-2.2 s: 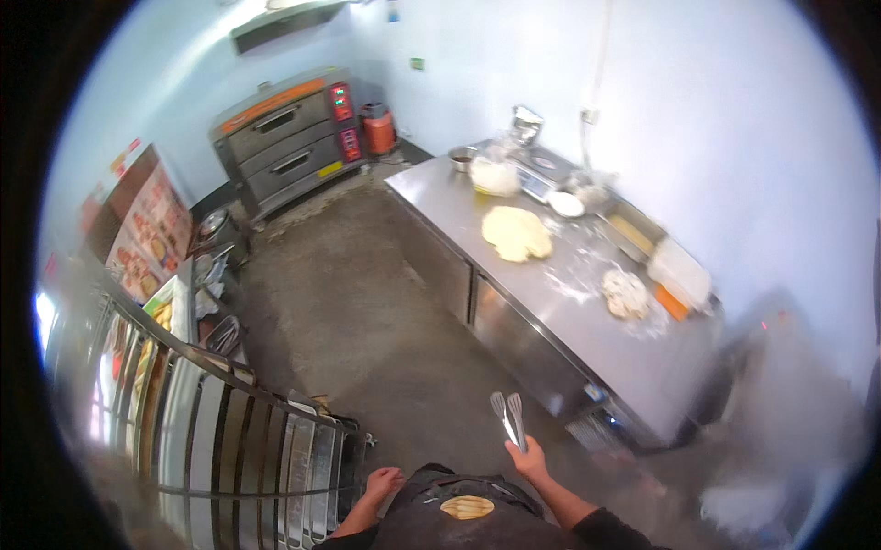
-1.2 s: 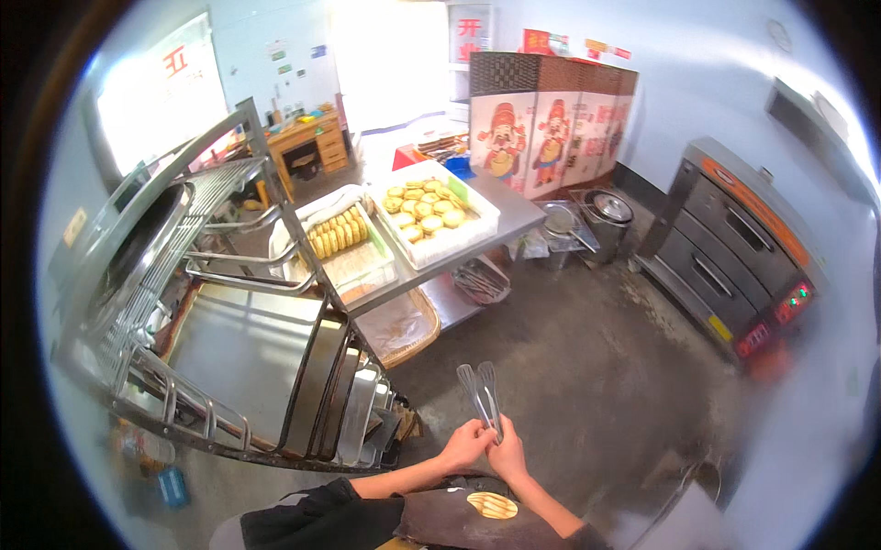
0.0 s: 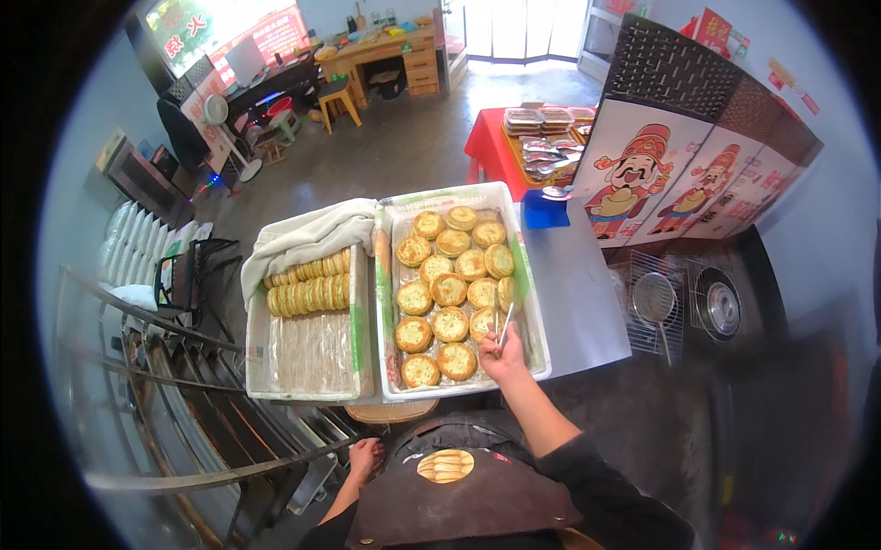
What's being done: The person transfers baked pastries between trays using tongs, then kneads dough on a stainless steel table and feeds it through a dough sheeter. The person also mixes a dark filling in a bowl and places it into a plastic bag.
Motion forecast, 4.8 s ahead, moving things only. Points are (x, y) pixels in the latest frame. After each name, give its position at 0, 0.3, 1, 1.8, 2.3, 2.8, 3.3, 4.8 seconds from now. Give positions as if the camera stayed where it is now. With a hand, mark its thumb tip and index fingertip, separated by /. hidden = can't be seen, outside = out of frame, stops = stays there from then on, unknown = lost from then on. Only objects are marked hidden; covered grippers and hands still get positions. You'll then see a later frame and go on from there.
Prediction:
metal tongs: (501, 324) (502, 332) (501, 298) (500, 279) (473, 273) (319, 338) (287, 344) (320, 326)
round golden pastry: (508, 293) (517, 283) (502, 241) (494, 245) (442, 238) (268, 319) (266, 332) (263, 321)
round golden pastry: (498, 260) (498, 260) (498, 260) (495, 257) (457, 254) (300, 310) (291, 324) (283, 303)
left hand: (376, 438)/(381, 443) (384, 452)/(387, 457) (368, 450)/(370, 453) (365, 459)/(368, 460) (331, 432)/(331, 431) (288, 336)/(292, 327) (282, 343)/(290, 331) (277, 332)/(282, 322)
right hand: (512, 320)/(490, 324) (509, 333)/(493, 336) (509, 312)/(492, 320) (504, 286)/(491, 296) (480, 305)/(475, 311) (330, 357)/(338, 346) (295, 358)/(307, 339) (330, 340)/(344, 335)

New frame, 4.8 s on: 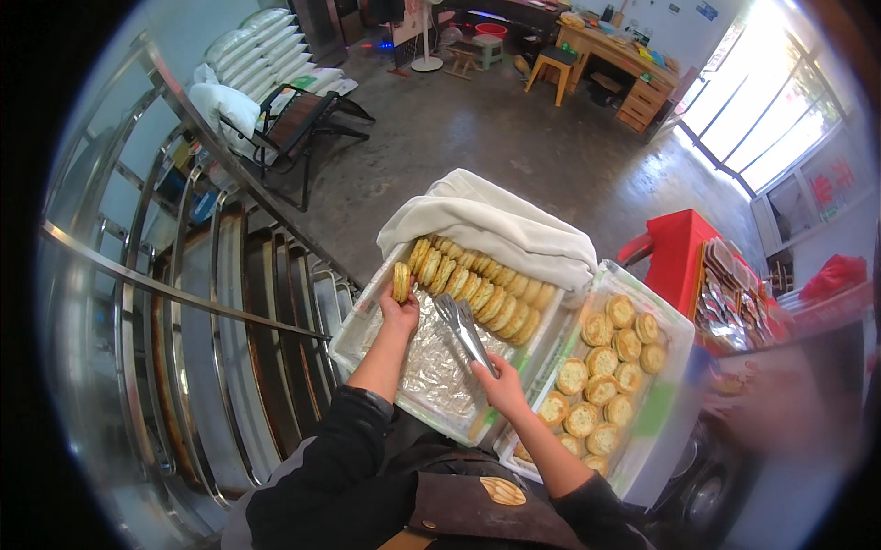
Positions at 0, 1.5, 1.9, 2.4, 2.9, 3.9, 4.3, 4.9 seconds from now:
metal tongs: (465, 334) (652, 368) (644, 351) (645, 350) (619, 354) (644, 371) (630, 351) (634, 336)
round golden pastry: (401, 282) (508, 361) stops
round golden pastry: (652, 357) (667, 350) (658, 329) (655, 327) (631, 333) (476, 348) (474, 346) (484, 350)
round golden pastry: (647, 327) (647, 327) (647, 327) (643, 327) (639, 328) (487, 352) (494, 356) (494, 356)
round golden pastry: (628, 344) (628, 344) (628, 344) (628, 344) (628, 344) (628, 344) (623, 343) (624, 307)
left hand: (390, 280)/(403, 274) (450, 336)/(455, 345) (455, 342)/(457, 345) (454, 351)/(458, 353) (497, 342)/(499, 329) (455, 329)/(468, 351) (434, 330)/(453, 352) (425, 329)/(425, 348)
right hand: (473, 364)/(481, 357) (644, 383)/(633, 381) (647, 358)/(633, 368) (649, 357)/(637, 367) (621, 393)/(619, 380) (652, 379)/(644, 394) (640, 364)/(639, 378) (640, 351)/(631, 363)

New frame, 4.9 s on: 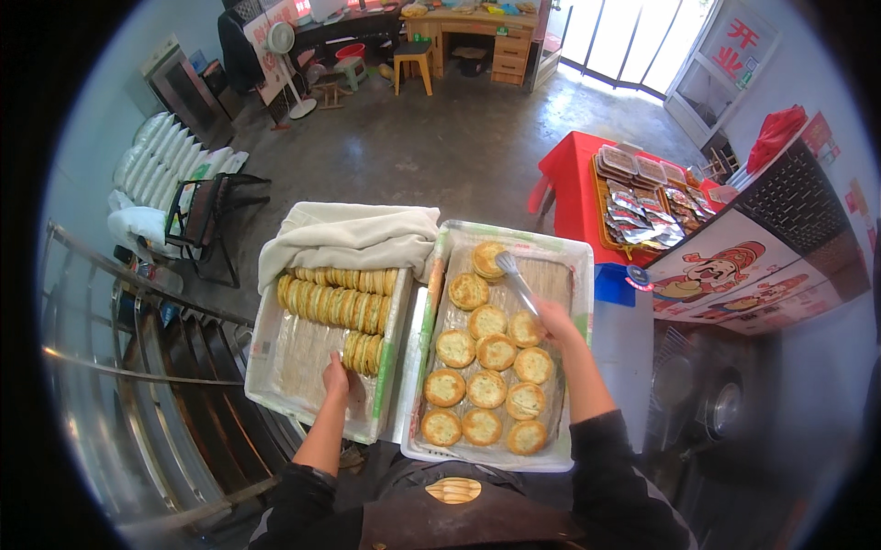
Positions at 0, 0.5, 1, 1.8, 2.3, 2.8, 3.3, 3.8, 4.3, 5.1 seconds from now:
metal tongs: (519, 283) (514, 289) (502, 279) (406, 401) (544, 313) (487, 287) (426, 325) (367, 369) (566, 338) (510, 297)
round golden pastry: (490, 258) (485, 257) (490, 249) (336, 351) (335, 339) (331, 340) hidden hidden hidden hidden
round golden pastry: (486, 267) (482, 266) (487, 256) (347, 346) (343, 346) (343, 346) hidden hidden hidden hidden
round golden pastry: (468, 290) (468, 290) (468, 290) (468, 290) (468, 290) (459, 289) (374, 320) (322, 336) (316, 342) (316, 342)
round golden pastry: (524, 327) (524, 327) (524, 327) (524, 327) (524, 327) (524, 327) (524, 327) (524, 327) (524, 327) (486, 273)
left hand: (332, 351)/(345, 368) (333, 358)/(353, 366) (334, 355)/(348, 363) (327, 336)/(348, 342) (329, 327)/(349, 357) (305, 369)/(323, 378) (329, 362)/(330, 347) (313, 326)/(336, 325) (304, 343)/(313, 342) (338, 390)/(336, 383)
right hand: (532, 295)/(530, 311) (526, 304)/(520, 318) (516, 305)/(513, 307) (413, 428)/(428, 404) (559, 336)/(569, 329) (511, 296)/(512, 303) (452, 348)/(456, 340) (384, 389)/(404, 376) (576, 348)/(585, 363) (522, 309)/(520, 319)

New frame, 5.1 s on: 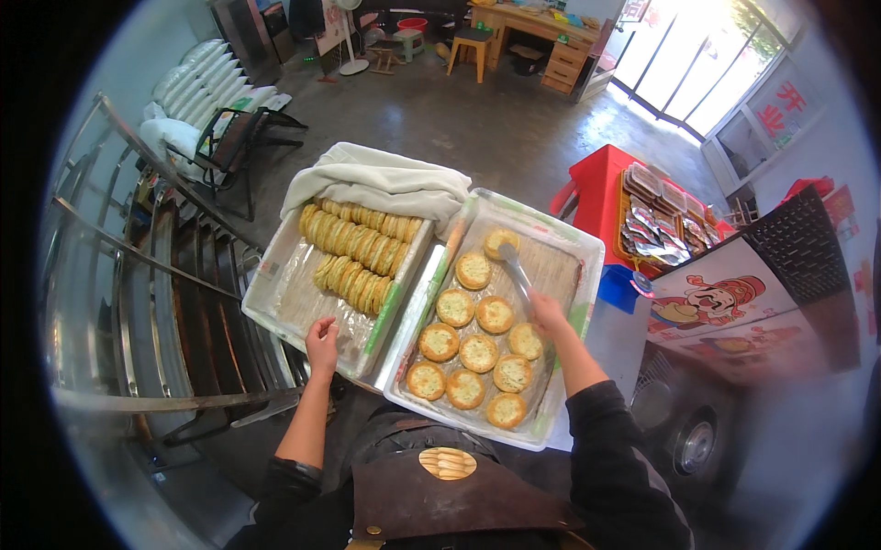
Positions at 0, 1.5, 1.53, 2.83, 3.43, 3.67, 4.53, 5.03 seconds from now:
metal tongs: (519, 275) (518, 293) (513, 293) (536, 319) (518, 313) (518, 312) (491, 311) (500, 316)
round golden pastry: (502, 245) (487, 272) (485, 271) (305, 266) stops
round golden pastry: (474, 269) (482, 279) (479, 279) (318, 270) stops
round golden pastry: (494, 315) (494, 315) (494, 315) (494, 315) (492, 313) (496, 309) (452, 306) (469, 296)
left hand: (333, 325)/(333, 319) (360, 313)/(362, 305) (367, 310)/(368, 298) (293, 257)/(308, 286) (358, 344)/(354, 338) (389, 372)/(384, 363) (470, 350)/(453, 322) (460, 338)/(437, 313)
right hand: (527, 288)/(523, 298) (535, 312)/(532, 317) (530, 314)/(528, 318) (562, 325)/(576, 335) (547, 314)/(566, 325) (545, 315)/(561, 328) (522, 317)/(529, 329) (524, 337)/(524, 334)

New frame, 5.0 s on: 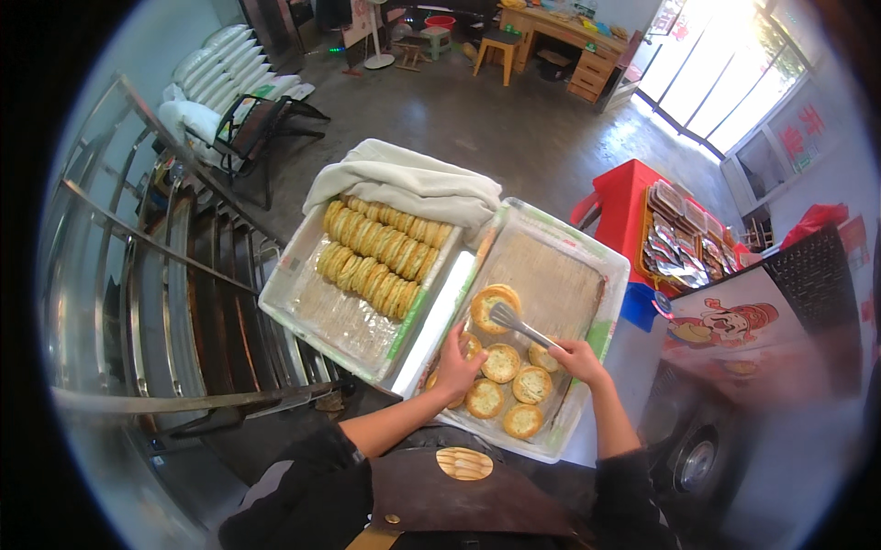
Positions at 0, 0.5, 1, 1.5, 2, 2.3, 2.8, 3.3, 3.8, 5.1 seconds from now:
metal tongs: (523, 327) (359, 313) (411, 339) (422, 315) (364, 259) (339, 270) (315, 256) (306, 226) (327, 233) (570, 339)
round golden pastry: (496, 307) (332, 278) (332, 254) (334, 247) hidden hidden hidden hidden hidden hidden
round golden pastry: (493, 315) (341, 273) (334, 259) (338, 252) hidden hidden hidden hidden hidden hidden
left hand: (484, 348)/(461, 320) (315, 270)/(336, 262) (310, 249)/(327, 254) (320, 249)/(322, 259) (344, 263)/(334, 270) (337, 265)/(342, 269) (344, 280)/(340, 287) (370, 285)/(360, 298) (403, 305)/(413, 315) (428, 400)/(405, 366)
right hand: (546, 350)/(546, 347) (384, 338)/(405, 324) (425, 363)/(440, 357) (429, 346)/(441, 346) (379, 286)/(392, 280) (362, 282)/(373, 272) (345, 263)/(353, 254) (340, 239)/(338, 225) (361, 244)/(362, 232) (591, 336)/(610, 323)

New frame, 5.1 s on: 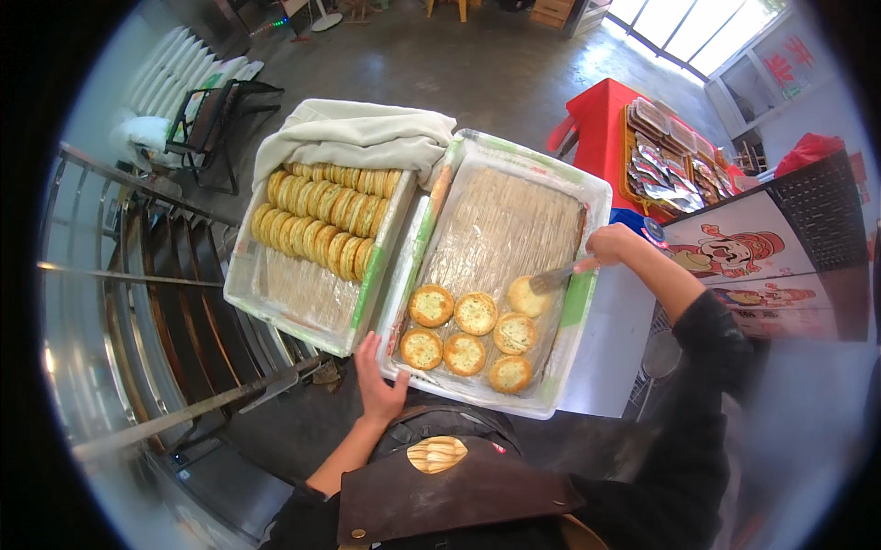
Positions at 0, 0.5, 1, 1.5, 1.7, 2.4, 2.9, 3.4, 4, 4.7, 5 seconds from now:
metal tongs: (553, 278) (536, 290) (520, 248) (469, 269) (473, 270) (447, 288) (450, 297) (464, 296) (459, 304) (453, 309) (468, 281)
round golden pastry: (530, 294) (515, 293) (502, 263) (429, 299) (428, 300) (415, 327) (417, 336) (417, 350) (415, 349) (422, 353) (420, 335)
round golden pastry: (431, 305) (431, 305) (431, 305) (431, 305) (431, 305) (431, 305) (431, 305) (431, 305) (434, 318) (420, 329) (431, 319)
left hand: (402, 366)/(371, 333) (411, 362)/(388, 332) (418, 363)/(382, 340) (411, 479)/(384, 476) (438, 499)/(418, 504) (418, 487)/(407, 491) (390, 420)/(386, 413) (389, 386)/(389, 377) (416, 380)/(412, 363) (422, 371)/(405, 354) (432, 347)/(402, 328)
right hand: (576, 273)/(596, 255) (559, 280)/(577, 265) (548, 259)/(565, 262) (494, 268)/(513, 260) (499, 262)/(518, 259) (470, 278)/(488, 263) (471, 289)/(483, 270) (484, 296)/(505, 279) (484, 299)/(501, 289) (480, 305)/(495, 303) (493, 276)/(513, 274)

